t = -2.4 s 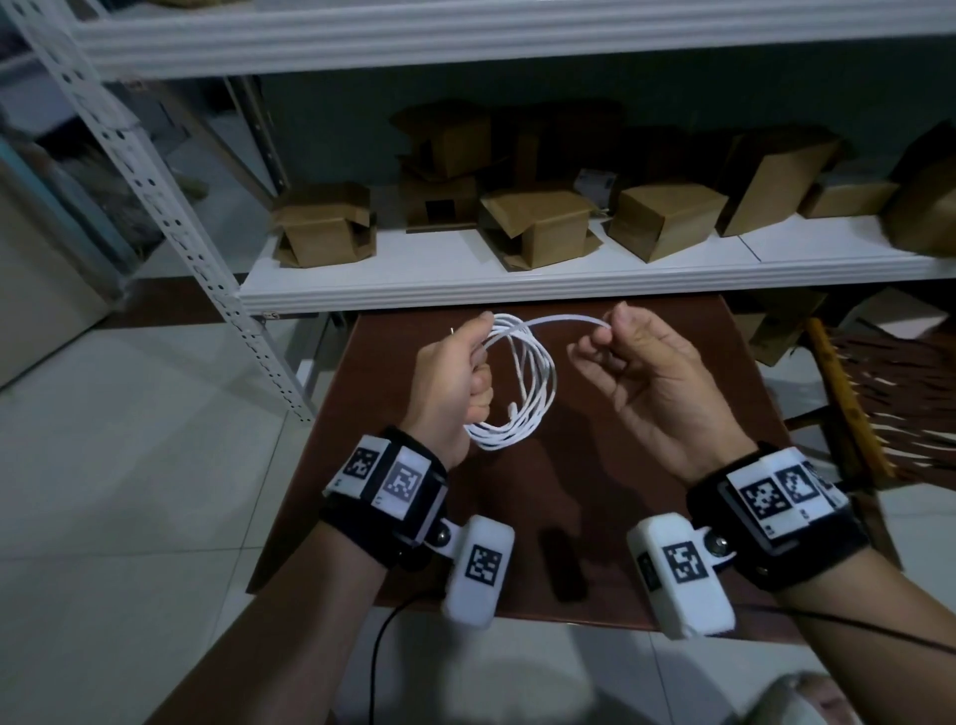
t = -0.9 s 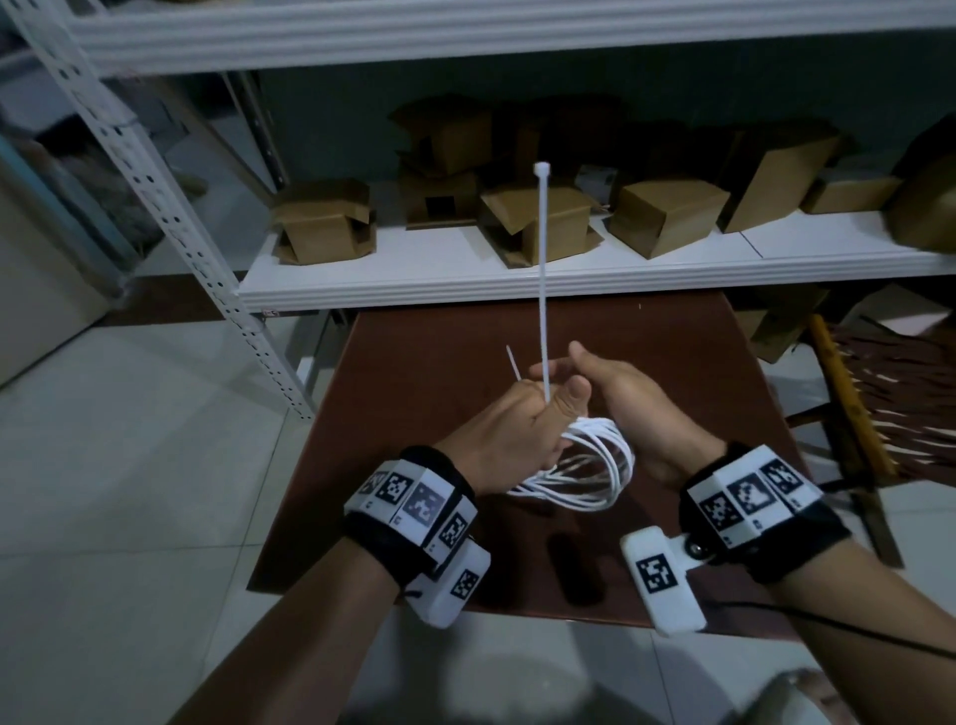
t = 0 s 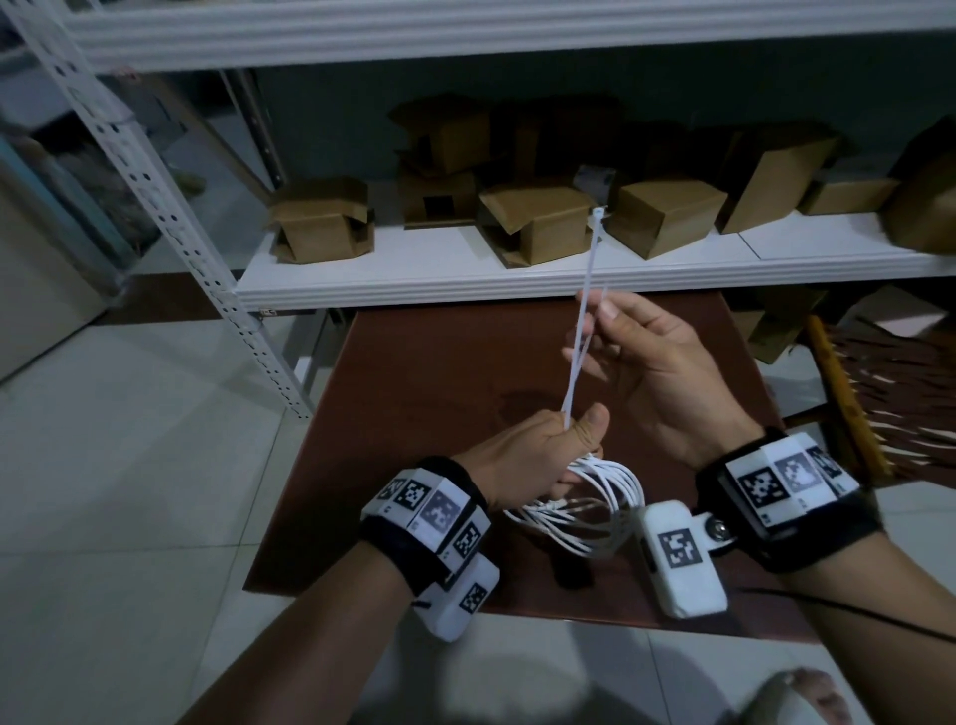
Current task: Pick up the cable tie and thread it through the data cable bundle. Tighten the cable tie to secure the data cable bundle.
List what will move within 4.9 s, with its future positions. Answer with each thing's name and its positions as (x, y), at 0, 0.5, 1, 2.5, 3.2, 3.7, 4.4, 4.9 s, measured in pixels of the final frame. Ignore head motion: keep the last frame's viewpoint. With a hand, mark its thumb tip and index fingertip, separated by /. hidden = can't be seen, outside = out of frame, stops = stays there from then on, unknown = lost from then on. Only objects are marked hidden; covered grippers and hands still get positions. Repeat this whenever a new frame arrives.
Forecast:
coiled white data cable: (583, 505) (591, 513) (591, 506) (593, 494) (577, 429) (564, 412) (559, 409) (554, 415)
white plastic cable tie: (580, 336) (599, 337) (594, 336) (609, 364) (600, 357) (593, 355) (581, 368) (575, 374)
left hand: (612, 404)/(560, 472) (628, 410)/(571, 480) (626, 411)/(573, 483) (606, 411)/(584, 459) (606, 383)/(587, 401) (578, 352)/(570, 348) (562, 346)/(562, 346) (553, 344)/(555, 362)
right hand: (601, 312)/(578, 299) (609, 329)/(591, 319) (600, 327)/(591, 315) (616, 317)/(610, 310) (601, 350)/(600, 343) (590, 354)/(597, 345) (570, 362)/(578, 352) (561, 362)/(569, 358)

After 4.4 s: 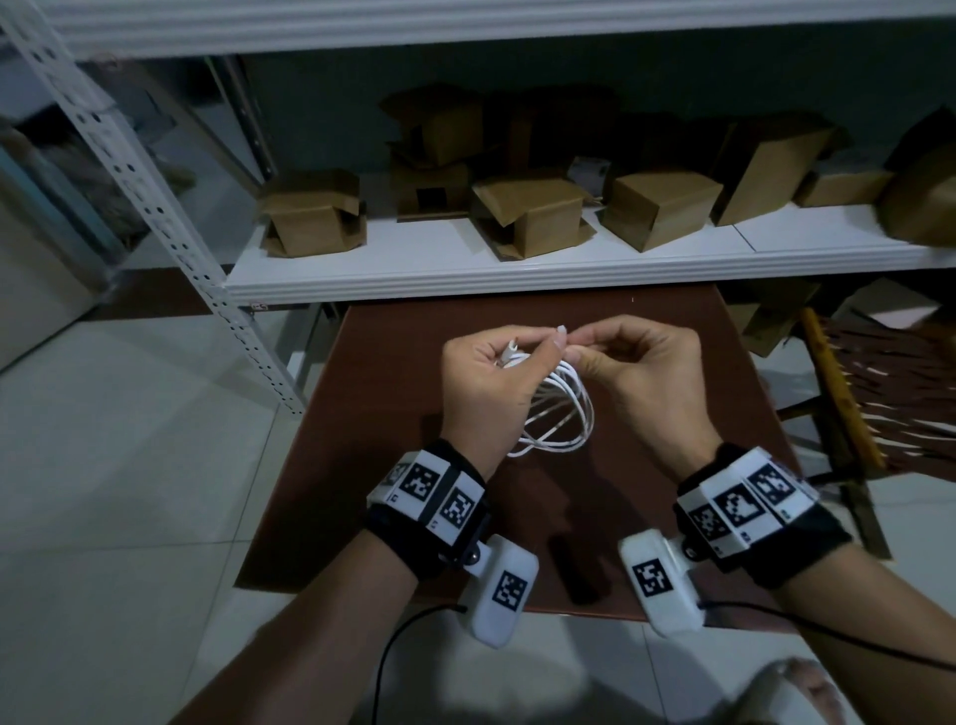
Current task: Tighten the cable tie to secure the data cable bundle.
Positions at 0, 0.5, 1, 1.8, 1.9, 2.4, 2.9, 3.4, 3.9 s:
coiled white data cable: (551, 404) (547, 409) (554, 400) (558, 406) (559, 403) (562, 408) (559, 413) (561, 421) (555, 408)
left hand: (555, 339)/(554, 339) (545, 337)/(548, 355) (541, 333)/(549, 347) (556, 339)/(559, 354) (554, 336)/(557, 350) (557, 334)/(557, 352) (553, 337)/(558, 355) (555, 336)/(555, 368) (544, 331)/(532, 331)
right hand: (563, 356)/(571, 345) (554, 356)/(561, 352) (571, 347)/(577, 336) (569, 346)/(580, 323) (571, 342)/(582, 322) (571, 341)/(576, 329) (568, 349)/(575, 336) (566, 349)/(569, 335) (563, 344)/(568, 331)

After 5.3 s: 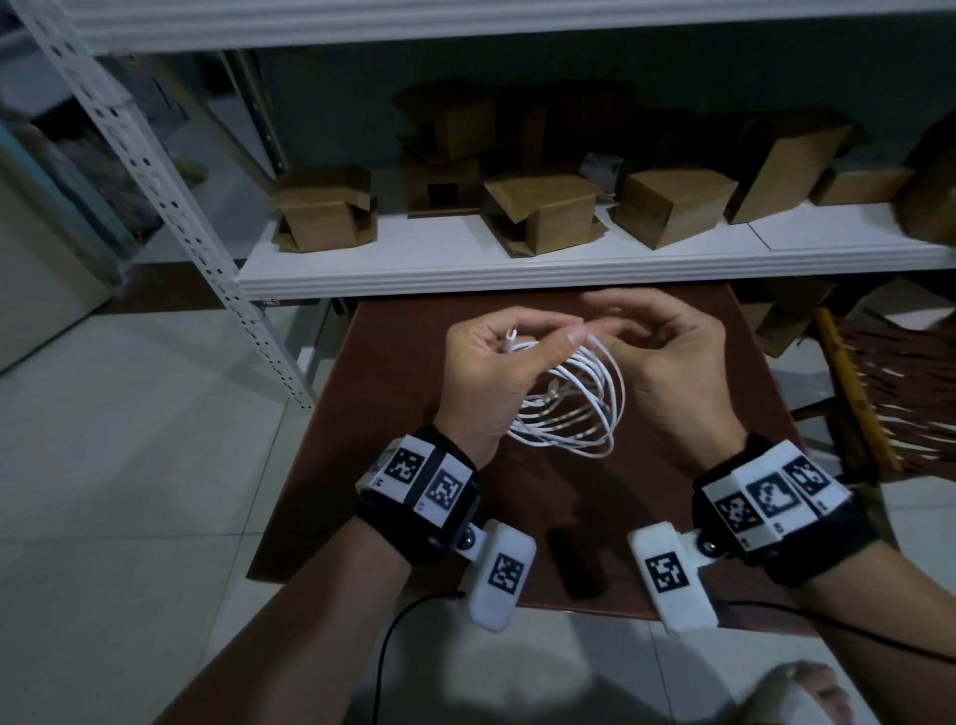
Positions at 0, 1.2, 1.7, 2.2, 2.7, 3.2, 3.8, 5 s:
coiled white data cable: (565, 401) (562, 406) (568, 402) (560, 402) (555, 396) (553, 393) (547, 393) (549, 410)
white plastic cable tie: (612, 366) (611, 388) (617, 397) (603, 387) (606, 403) (604, 404) (598, 406) (601, 424)
left hand: (574, 334)/(570, 326) (555, 339)/(555, 339) (547, 312)/(555, 341) (578, 339)/(562, 326) (575, 353)/(573, 334) (579, 350)/(571, 337) (569, 348)/(568, 338) (584, 362)/(575, 357)
right hand: (582, 337)/(593, 310) (571, 349)/(565, 325) (580, 337)/(574, 328) (590, 333)/(594, 316) (587, 340)/(594, 331) (592, 338)/(596, 332) (582, 342)/(585, 341) (597, 347)/(592, 352)

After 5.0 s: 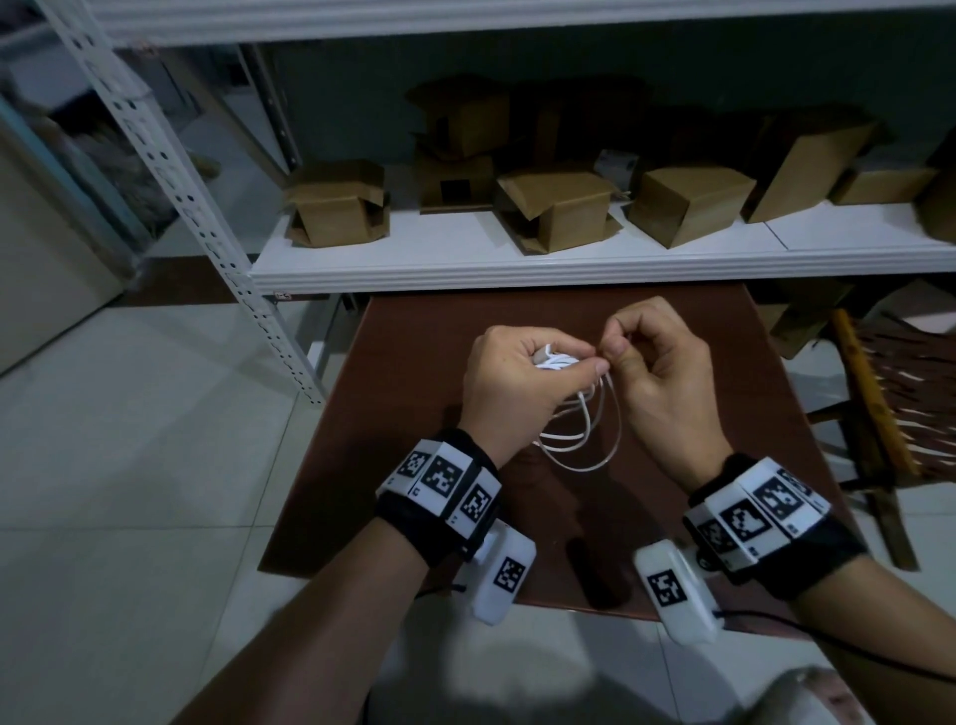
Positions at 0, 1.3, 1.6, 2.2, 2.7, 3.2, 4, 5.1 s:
white plastic cable tie: (617, 423) (618, 418) (612, 417) (611, 437) (604, 444) (594, 446) (596, 416) (613, 420)
left hand: (600, 361)/(590, 356) (577, 360)/(583, 366) (583, 342)/(587, 357) (591, 341)/(586, 347) (586, 343)/(585, 346) (571, 342)/(583, 360) (591, 341)/(589, 332) (595, 347)/(593, 327)
right hand: (614, 346)/(609, 351) (619, 306)/(607, 342) (618, 309)/(594, 339) (607, 334)/(608, 364) (605, 336)/(604, 366) (590, 344)/(590, 383) (609, 328)/(609, 323) (610, 335)/(613, 330)

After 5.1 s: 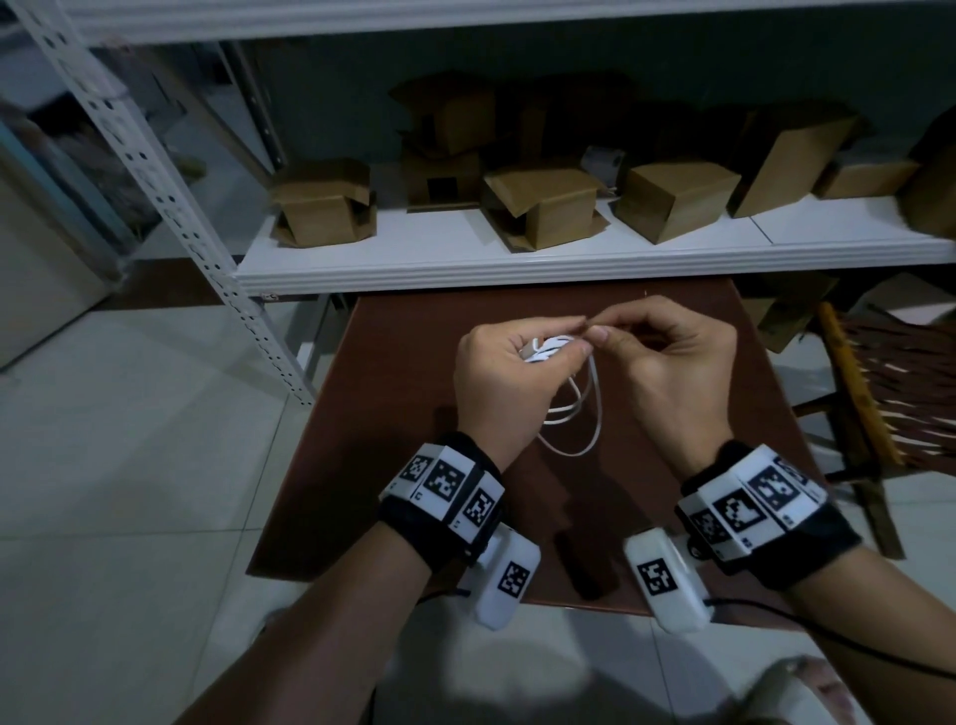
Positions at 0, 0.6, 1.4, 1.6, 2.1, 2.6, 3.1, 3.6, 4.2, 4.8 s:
white plastic cable tie: (597, 416) (590, 415) (593, 417) (595, 413) (593, 409) (610, 419) (611, 408) (606, 411) (599, 422) (597, 366)
left hand: (579, 343)/(577, 324) (570, 340)/(573, 334) (577, 349)/(574, 333) (569, 346)/(571, 330) (569, 339)/(573, 342) (576, 346)/(577, 356) (590, 355)/(585, 344) (585, 350)/(586, 332) (591, 359)/(585, 357) (587, 356)/(585, 351)
right hand: (594, 331)/(596, 326) (584, 337)/(586, 331) (596, 331)/(598, 329) (601, 321)/(602, 323) (576, 328)/(588, 336) (580, 343)/(589, 377) (594, 327)/(601, 317) (590, 345)/(601, 338) (600, 340)/(611, 338) (637, 304)/(647, 303)

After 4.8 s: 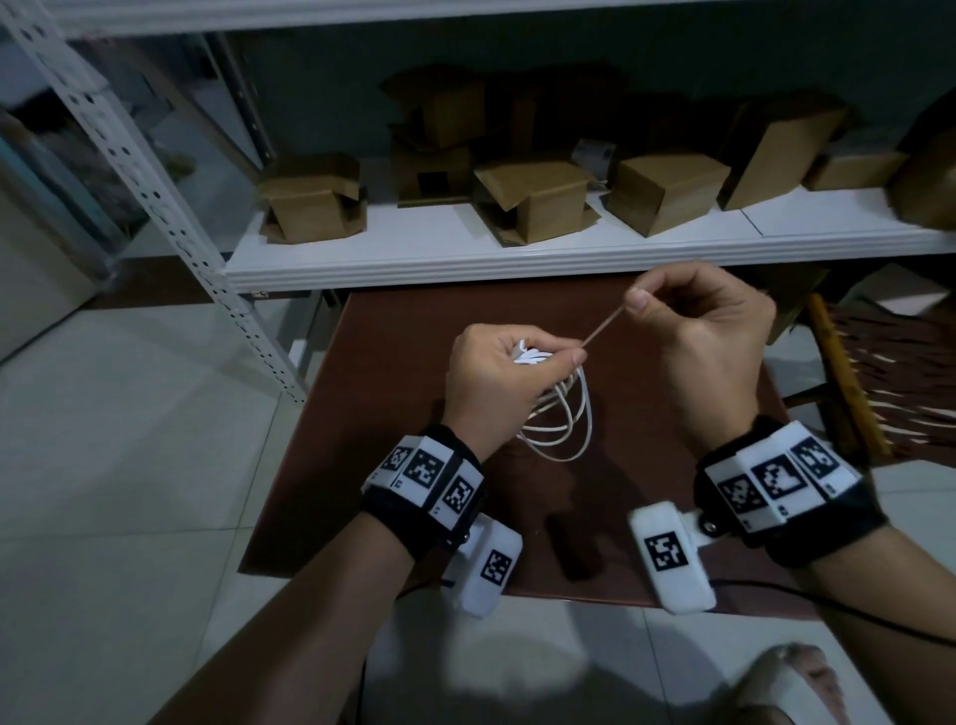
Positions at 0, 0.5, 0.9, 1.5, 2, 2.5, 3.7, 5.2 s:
coiled white data cable: (551, 404) (558, 418) (568, 411) (586, 423) (584, 410) (567, 403) (557, 403) (540, 398)
white plastic cable tie: (586, 359) (589, 332) (591, 332) (608, 328) (615, 326) (640, 322) (599, 332) (577, 327)
left hand: (576, 349)/(574, 344) (572, 358)/(569, 357) (561, 327)/(568, 344) (582, 329)/(589, 352) (560, 322)/(576, 342) (536, 321)/(547, 341) (576, 342)/(573, 343) (564, 359)/(544, 373)
right hand: (625, 296)/(634, 295) (590, 300)/(588, 298) (586, 307)/(591, 321) (600, 297)/(605, 318) (608, 288)/(612, 318) (653, 276)/(650, 311) (588, 300)/(604, 323) (557, 327)/(571, 331)

